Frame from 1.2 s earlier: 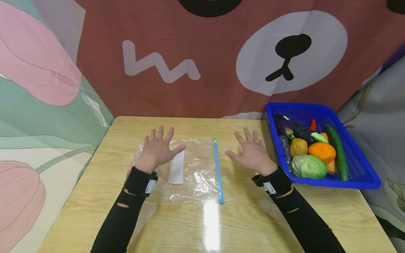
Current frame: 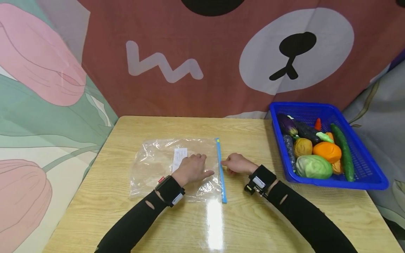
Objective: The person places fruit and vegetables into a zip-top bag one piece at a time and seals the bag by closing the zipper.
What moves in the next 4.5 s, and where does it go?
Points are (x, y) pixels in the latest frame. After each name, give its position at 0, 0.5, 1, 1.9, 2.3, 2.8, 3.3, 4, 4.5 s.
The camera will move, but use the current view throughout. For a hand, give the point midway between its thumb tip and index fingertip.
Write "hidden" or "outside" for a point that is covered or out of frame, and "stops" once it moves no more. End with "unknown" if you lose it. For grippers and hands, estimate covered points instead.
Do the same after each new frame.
clear zip-top bag with blue zipper: (179, 169) (180, 170) (179, 168) (181, 162) (185, 156) (192, 145) (195, 142) (202, 143) (203, 145)
left hand: (210, 167) (216, 171) (217, 171) (213, 158) (211, 151) (197, 138) (193, 133) stops
right hand: (225, 166) (222, 169) (218, 166) (225, 152) (225, 147) (236, 146) (236, 147) (235, 141) (236, 144)

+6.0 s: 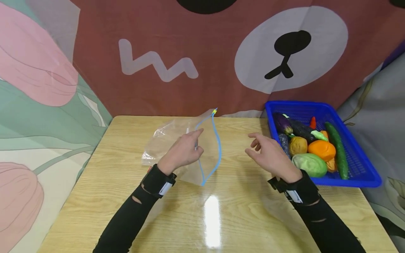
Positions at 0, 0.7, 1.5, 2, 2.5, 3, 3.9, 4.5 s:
green cabbage: (310, 165) (308, 164) (305, 164) (305, 163) (306, 162) (306, 152) (261, 142) (221, 140)
right hand: (249, 143) (286, 145) (302, 159) (304, 162) (305, 159) (306, 146) (262, 140) (227, 137)

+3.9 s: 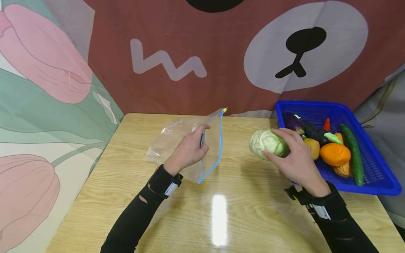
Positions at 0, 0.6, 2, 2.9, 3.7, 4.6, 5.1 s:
clear zip-top bag with blue zipper: (189, 145) (189, 146) (205, 148) (208, 145) stops
green cabbage: (268, 144) (227, 140) (218, 148) (203, 150) stops
left hand: (208, 136) (210, 136) (222, 134) (211, 125) (208, 129) stops
right hand: (270, 142) (233, 137) (216, 151) (255, 134) (296, 123) (298, 123) (303, 119)

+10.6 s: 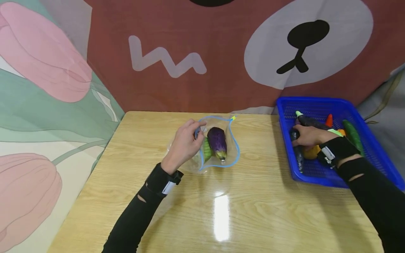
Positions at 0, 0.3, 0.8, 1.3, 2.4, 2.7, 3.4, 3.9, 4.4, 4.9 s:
slim dark eggplant: hidden (298, 148) (304, 144) (295, 137) (240, 140) (229, 140) (216, 143) (213, 142) stops

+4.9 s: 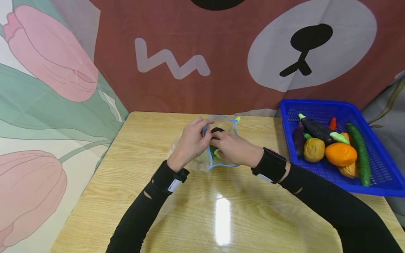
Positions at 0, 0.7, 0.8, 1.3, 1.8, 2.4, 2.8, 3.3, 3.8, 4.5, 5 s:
yellow-brown potato: (315, 150) (315, 150) (315, 150) (315, 150) (315, 150) (312, 151) (311, 152) (312, 154) (306, 142) (273, 140) (245, 145)
small orange pumpkin: (341, 154) (341, 154) (341, 154) (341, 154) (341, 154) (341, 154) (341, 154) (333, 174) (313, 169) stops
right hand: (215, 147) (251, 122) (264, 117) (310, 117) (309, 132) (307, 152) (310, 153) (311, 156) (303, 143) (270, 140) (243, 147)

